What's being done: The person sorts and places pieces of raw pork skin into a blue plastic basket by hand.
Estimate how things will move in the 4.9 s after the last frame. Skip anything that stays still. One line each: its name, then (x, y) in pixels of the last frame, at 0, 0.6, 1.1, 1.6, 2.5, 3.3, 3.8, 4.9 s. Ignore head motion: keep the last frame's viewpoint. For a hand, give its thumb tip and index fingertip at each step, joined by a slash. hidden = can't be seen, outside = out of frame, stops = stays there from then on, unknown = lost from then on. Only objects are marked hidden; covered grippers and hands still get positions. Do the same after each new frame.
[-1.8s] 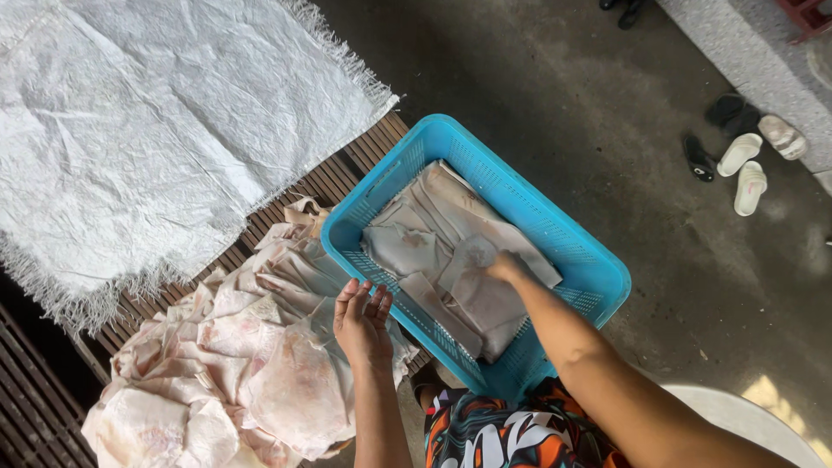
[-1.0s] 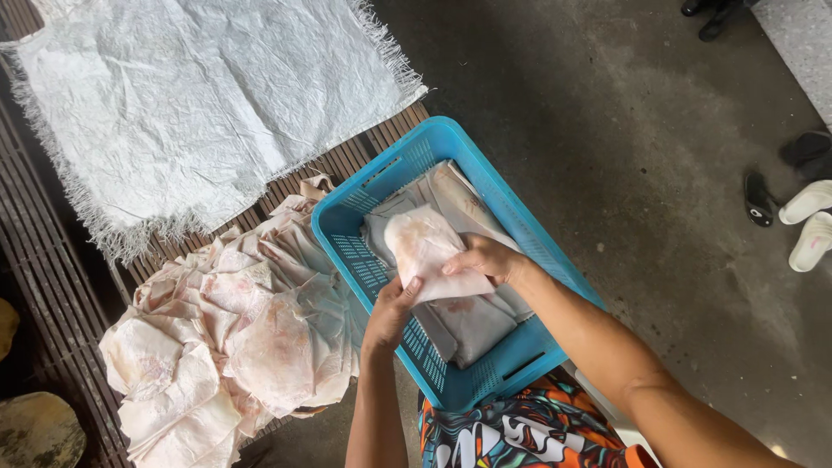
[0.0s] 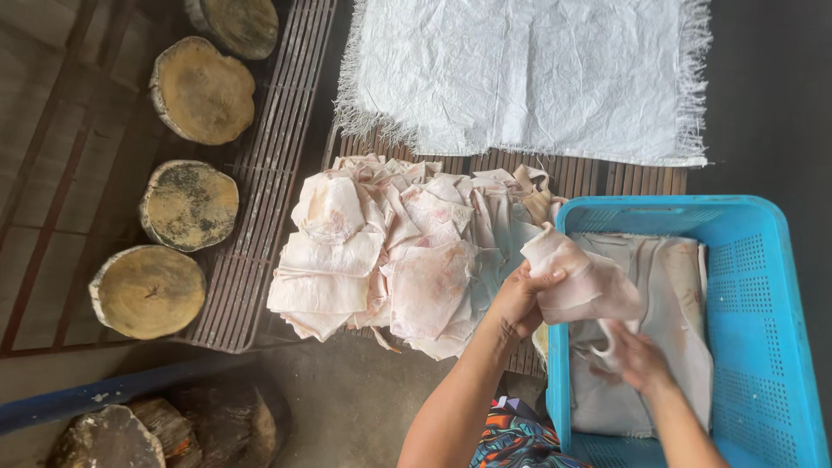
small pale pink pork skin piece: (582, 279) (594, 277) (606, 274) (391, 256) hidden hidden hidden hidden
narrow folded pork skin strip: (598, 348) (623, 288) (577, 239) (359, 212) (377, 257) stops
squarish pork skin piece with brown spot: (598, 403) (598, 403) (598, 403) (598, 403) (616, 279) (706, 320) (663, 334) (656, 263)
small greyish pork skin piece: hidden hidden hidden hidden (649, 388) (642, 424) (617, 415) (696, 261)
left hand: (562, 273)/(562, 251) (593, 259)/(606, 244) (567, 259)/(560, 210) (369, 237)/(361, 213) (546, 270)/(552, 258) (668, 312)/(668, 305) (633, 317)/(636, 318) (624, 261)/(627, 224)
right hand: (616, 321)/(605, 317) (635, 305)/(646, 267) (632, 259)/(623, 228) (416, 281)/(413, 244) (601, 300)/(628, 286) (639, 414)/(637, 394) (620, 409)/(621, 385) (672, 274)/(679, 224)

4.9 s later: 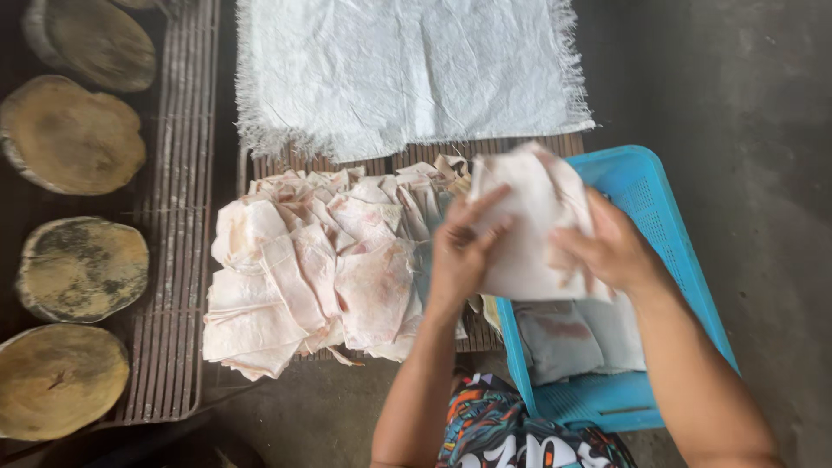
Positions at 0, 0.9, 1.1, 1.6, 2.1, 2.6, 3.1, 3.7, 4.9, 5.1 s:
squarish pork skin piece with brown spot: (533, 224) (319, 269) (359, 253) stops
small tan pork skin strip: hidden hidden hidden hidden (509, 329) (543, 299) (562, 291) (571, 285) (463, 158) (463, 158)
left hand: (510, 228)/(504, 194) (319, 294)/(308, 282) (348, 263)/(338, 251) (512, 272)/(509, 262) (541, 289)/(541, 282) (574, 316)/(566, 286) (601, 297)/(589, 290) (584, 261)/(586, 267) (557, 266)/(556, 260) (559, 285)/(556, 278)
right hand: (550, 229)/(547, 183) (373, 302)/(360, 288) (528, 260)/(516, 253) (555, 335)/(543, 309) (541, 334)/(541, 321) (577, 296)/(562, 296) (602, 289)/(583, 268) (593, 288)/(581, 282) (569, 343)/(589, 326) (562, 347)/(575, 343)

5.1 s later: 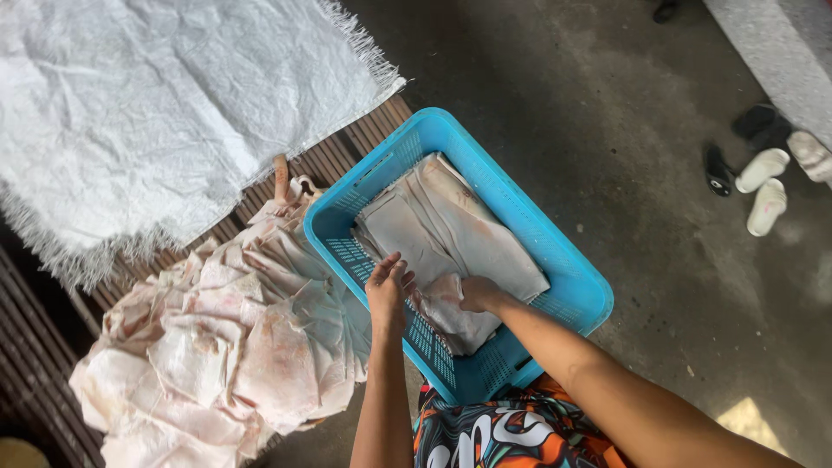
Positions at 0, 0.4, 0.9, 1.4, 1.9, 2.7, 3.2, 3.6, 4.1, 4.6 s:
pork skin piece with red streak: (458, 312) (461, 261) (397, 219) (189, 360) (212, 345) stops
pale rectangular pork skin piece: (400, 234) (400, 234) (400, 234) (400, 234) (400, 234) (385, 215) (388, 222) (428, 221) (337, 222) (138, 335)
left hand: (401, 263)/(400, 254) (423, 244)/(401, 240) (331, 242)/(333, 222) (129, 406)/(101, 417) (269, 310)/(265, 300) (340, 272)/(336, 263) (345, 255)/(345, 249) (388, 224)/(397, 213) (248, 248)/(248, 222) outside
right hand: (448, 303)/(462, 290) (458, 254)/(446, 253) (413, 207)/(381, 185) (192, 351)/(150, 313) (420, 234)/(415, 229) (383, 228)/(396, 217) (396, 211)/(392, 212) (429, 215)/(418, 206) (335, 253)/(319, 230) (73, 380)/(46, 363)

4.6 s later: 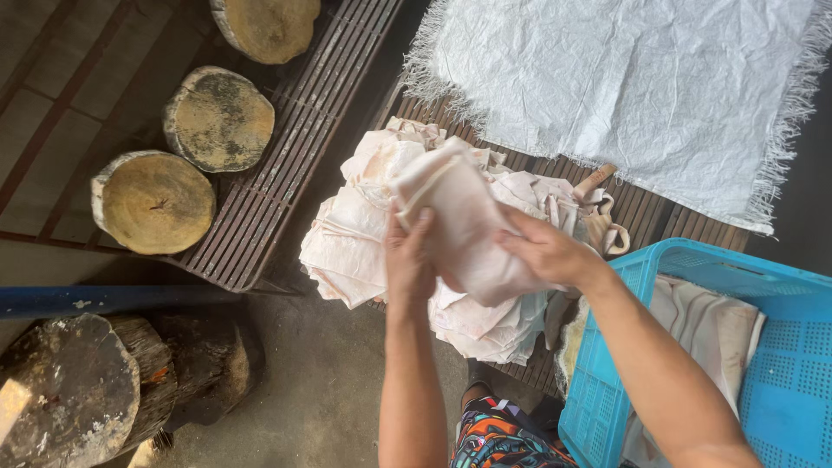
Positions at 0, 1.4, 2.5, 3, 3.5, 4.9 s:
pale rectangular pork skin piece: (465, 224) (369, 245) (369, 245) (369, 245) hidden hidden
long wide pork skin slab: hidden (743, 423) outside (662, 265) (498, 262) (469, 290)
long narrow pork skin slab: hidden hidden (771, 388) (771, 388) (771, 388) (734, 434)
left hand: (430, 211)/(421, 190) (676, 321)/(673, 308) outside (664, 231)/(649, 215) (400, 232)/(400, 223) (760, 354)/(751, 342)
right hand: (496, 238)/(480, 204) (745, 410)/(771, 411) outside (731, 343)/(698, 323) (608, 318)/(594, 300) (773, 368)/(815, 372)

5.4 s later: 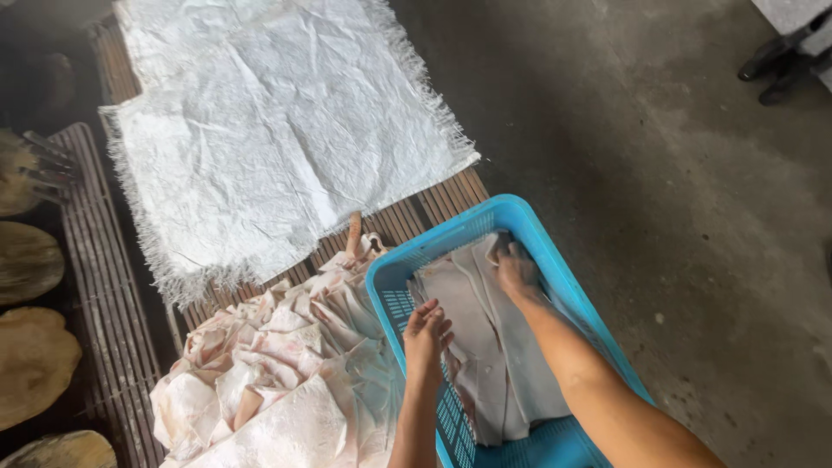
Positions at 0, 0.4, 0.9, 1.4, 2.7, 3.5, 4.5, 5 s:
long narrow pork skin slab: (523, 331) (524, 317) (542, 361) (523, 355) (205, 391) (234, 401) stops
large broad pork skin slab: hidden hidden (490, 291) (490, 291) (490, 291) (490, 291) (520, 276) (521, 260)
left hand: (438, 311)/(436, 302) (448, 320)/(430, 304) (528, 328)/(522, 304) (519, 369)/(527, 355) outside (232, 398)/(223, 397) (508, 280)/(488, 276) (527, 278)/(520, 276)
right hand: (497, 265)/(501, 249) (510, 249)/(515, 235) (532, 316)/(533, 307) (525, 290)/(502, 278) (261, 369)/(262, 357) (426, 327)/(420, 322) (526, 281)/(551, 259) (539, 259)/(538, 265)

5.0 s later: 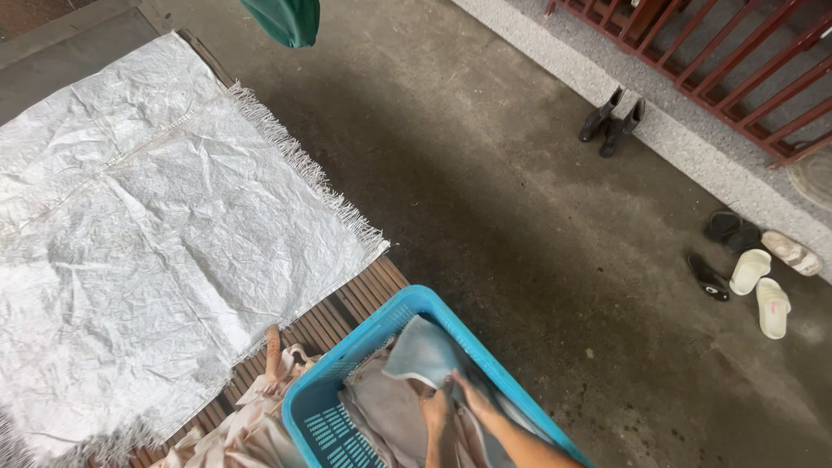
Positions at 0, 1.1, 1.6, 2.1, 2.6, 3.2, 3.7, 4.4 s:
large broad pork skin slab: (435, 371) outside outside outside stops
left hand: (445, 389)/(438, 388) outside outside outside outside outside outside/(339, 462) outside
right hand: (450, 367)/(453, 371) outside/(331, 453) outside outside (386, 416)/(387, 412) outside (453, 399)/(445, 376) (402, 396)/(397, 379)

